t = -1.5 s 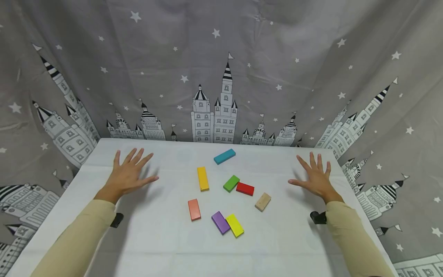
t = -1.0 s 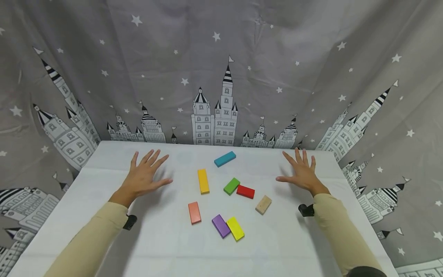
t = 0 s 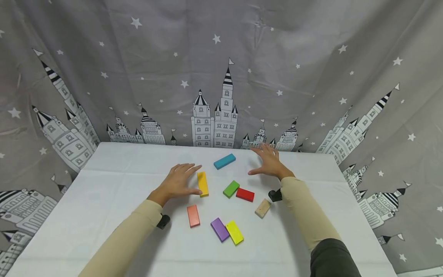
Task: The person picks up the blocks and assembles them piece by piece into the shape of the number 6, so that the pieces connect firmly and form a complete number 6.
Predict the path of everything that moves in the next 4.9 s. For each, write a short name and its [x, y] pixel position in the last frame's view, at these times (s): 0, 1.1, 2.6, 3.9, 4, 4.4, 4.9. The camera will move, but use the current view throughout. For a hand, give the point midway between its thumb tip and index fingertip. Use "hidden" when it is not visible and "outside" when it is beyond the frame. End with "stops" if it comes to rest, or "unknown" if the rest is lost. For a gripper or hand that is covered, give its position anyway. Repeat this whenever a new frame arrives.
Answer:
long orange-yellow block: [203, 184] [204, 184] [190, 181] [188, 182] stops
blue block: [224, 162] [224, 162] [223, 162] [221, 163] [219, 163] [211, 164] [202, 164]
left hand: [194, 179] [198, 184] [185, 182] [180, 183] stops
right hand: [241, 160] [223, 160] [212, 164] [213, 164] [212, 164] [204, 164] [195, 164]

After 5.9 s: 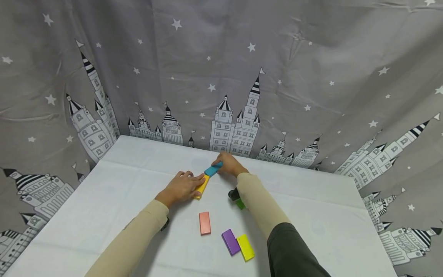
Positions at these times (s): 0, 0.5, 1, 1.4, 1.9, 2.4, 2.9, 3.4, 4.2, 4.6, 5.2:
green block: [242, 203] [242, 203] [242, 203] [246, 199] [245, 199] [238, 202] [226, 203] [217, 204] [211, 204] [209, 203] [207, 203]
right hand: [207, 169] [219, 171] [230, 188] [237, 197] [235, 199] [230, 200] [220, 201] [210, 202] [203, 202] [201, 201] [200, 201]

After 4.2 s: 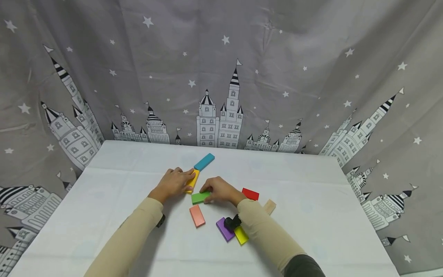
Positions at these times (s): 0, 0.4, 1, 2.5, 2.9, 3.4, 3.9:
right hand: [194, 197] [192, 196] [190, 197] [194, 194] [216, 187] [237, 191] [240, 194]

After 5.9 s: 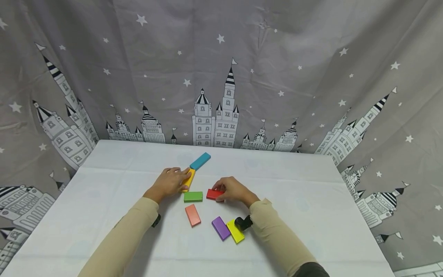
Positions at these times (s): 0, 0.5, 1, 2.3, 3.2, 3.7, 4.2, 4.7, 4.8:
right hand: [206, 194] [204, 195] [202, 195] [232, 198] [252, 204] [254, 204] [254, 205] [250, 204] [248, 204]

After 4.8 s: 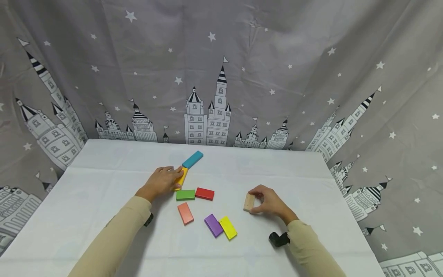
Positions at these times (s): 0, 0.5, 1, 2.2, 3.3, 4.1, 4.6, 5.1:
natural wood block: [249, 202] [237, 201] [227, 201] [218, 204] [216, 205] [216, 205] [215, 208] hidden
right hand: [240, 201] [228, 201] [218, 201] [209, 204] [206, 206] [206, 205] [203, 217] [201, 228]

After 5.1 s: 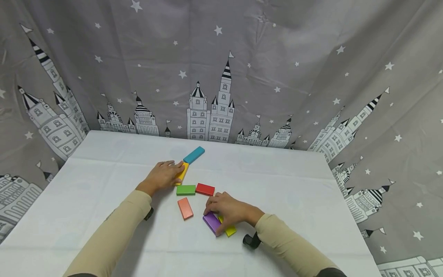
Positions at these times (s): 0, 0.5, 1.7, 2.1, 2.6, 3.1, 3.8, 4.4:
purple block: [213, 222] [211, 222] [205, 215] [206, 212] [205, 212] [205, 212] [208, 219] [208, 219]
right hand: [201, 225] [199, 224] [195, 217] [196, 215] [195, 216] [195, 216] [184, 212] [178, 210]

